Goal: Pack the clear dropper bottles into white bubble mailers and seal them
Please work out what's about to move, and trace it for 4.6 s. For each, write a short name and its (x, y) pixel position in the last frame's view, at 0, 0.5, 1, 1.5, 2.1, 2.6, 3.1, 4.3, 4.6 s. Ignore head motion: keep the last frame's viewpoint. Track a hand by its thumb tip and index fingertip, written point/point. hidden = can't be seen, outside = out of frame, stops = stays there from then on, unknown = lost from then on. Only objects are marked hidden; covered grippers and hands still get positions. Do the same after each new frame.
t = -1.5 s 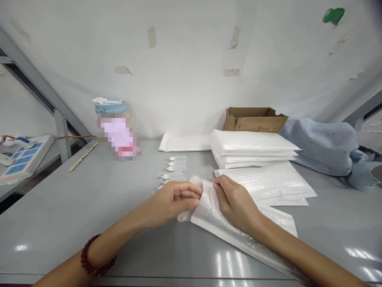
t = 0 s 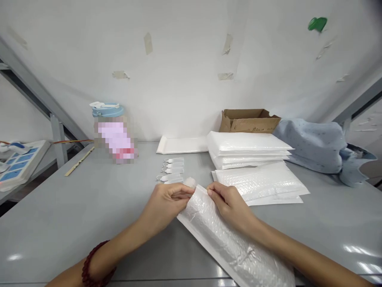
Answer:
white bubble mailer: (232, 241) (221, 242) (216, 241) (211, 229) (215, 241) (220, 238) (236, 238) (266, 180) (268, 180)
left hand: (192, 201)/(200, 195) (187, 191)/(192, 211) (197, 212)/(202, 208) (191, 185)/(193, 178) (190, 201)/(199, 199) (181, 184)/(193, 172) (203, 203)/(205, 208) (231, 173)/(226, 183) (233, 179)/(228, 187)
right hand: (210, 189)/(208, 201) (209, 192)/(207, 204) (208, 193)/(206, 203) (216, 180)/(213, 188) (211, 191)/(214, 190) (219, 186)/(220, 189) (208, 200)/(205, 200) (202, 227)/(199, 229) (203, 216)/(203, 221)

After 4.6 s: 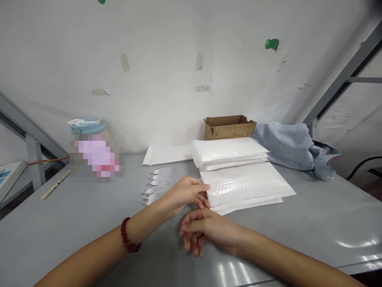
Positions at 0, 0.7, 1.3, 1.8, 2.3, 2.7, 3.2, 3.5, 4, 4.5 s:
white bubble mailer: (246, 183) (254, 183) (258, 182) stops
white bubble mailer: (171, 155) (171, 155) (171, 155) (177, 152) (113, 174) (159, 233) (158, 257) (137, 283) (189, 257) (197, 252)
left hand: (213, 186)/(209, 195) (214, 182)/(210, 195) (174, 161)/(173, 155) (176, 158)/(176, 152) (110, 183)/(114, 184) (128, 250)/(134, 232) (107, 233)/(111, 236) (126, 233)/(113, 254) (153, 237)/(155, 250) (156, 255)/(165, 250)
right hand: (183, 228)/(184, 233) (186, 237)/(190, 242) (188, 241)/(194, 245) (182, 237)/(193, 243) (192, 185)/(185, 206) (186, 217)/(181, 212) (219, 231)/(172, 220) (197, 223)/(172, 217) outside/(167, 225) outside/(170, 224)

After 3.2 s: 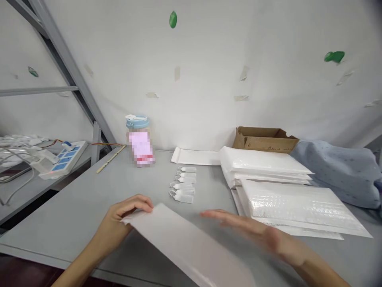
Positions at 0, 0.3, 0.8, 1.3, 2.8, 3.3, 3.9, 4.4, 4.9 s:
white bubble mailer: (188, 247) (173, 261) (220, 259) (231, 255) (229, 225) (229, 223) (225, 220) (218, 218) (229, 223)
left hand: (148, 212)/(150, 215) (164, 216)/(151, 231) (184, 228)/(182, 241) (187, 244)/(192, 244) (186, 209)/(186, 212) (179, 184)/(178, 185) (173, 197)/(173, 201) (181, 217)/(190, 226) unknown
right hand: (270, 239)/(206, 217) (238, 226)/(203, 214) outside/(193, 221) outside/(197, 221) (217, 241)/(208, 211) (218, 238)/(208, 201) (218, 237)/(206, 204) stops

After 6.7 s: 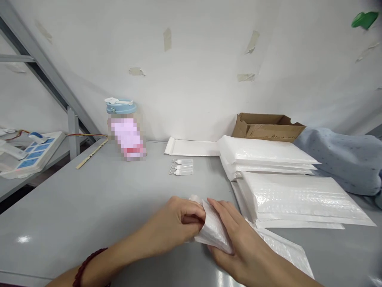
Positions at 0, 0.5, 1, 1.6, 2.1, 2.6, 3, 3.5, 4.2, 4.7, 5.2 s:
white bubble mailer: (230, 237) (234, 241) (231, 256) (222, 253) (218, 257) (218, 238) (218, 247) (224, 256) (317, 249) (367, 254) (304, 188)
left hand: (202, 230)/(211, 238) (200, 223)/(192, 235) (209, 205)/(218, 216) (209, 218)/(209, 208) (204, 217)/(202, 210) (196, 190)/(188, 176) (204, 206)/(211, 196) (205, 224)/(211, 219) (209, 206)/(206, 215) (253, 205)/(240, 216) (261, 175)/(251, 190)
right hand: (216, 241)/(203, 201) (213, 251)/(201, 204) (223, 208)/(220, 220) (217, 208)/(218, 215) (214, 212)/(215, 220) (226, 195)/(223, 204) (219, 205)/(212, 191) (222, 198)/(220, 209) (222, 222)/(203, 236) (221, 237)/(208, 257) outside

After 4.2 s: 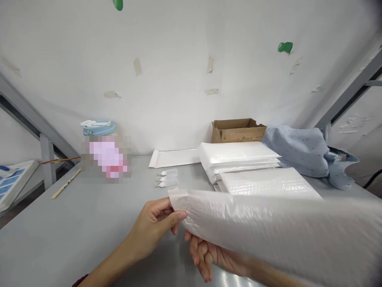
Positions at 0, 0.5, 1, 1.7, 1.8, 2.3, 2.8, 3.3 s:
white bubble mailer: (275, 231) (306, 226) (267, 180) stops
white bubble mailer: (176, 158) (176, 158) (176, 158) (176, 158) (176, 158) (169, 155) (205, 231) (191, 244)
left hand: (186, 211)/(186, 221) (219, 203)/(213, 215) (231, 175)/(225, 190) (177, 163)/(176, 159) (179, 162)/(178, 157) (168, 157)/(166, 151) (159, 233)/(164, 234) (167, 193)/(170, 187)
right hand: (199, 224)/(185, 241) (196, 238)/(189, 261) outside (191, 280)/(191, 275) (191, 282)/(191, 277) (189, 286)/(187, 277) (197, 212)/(193, 219) (190, 235)/(190, 236)

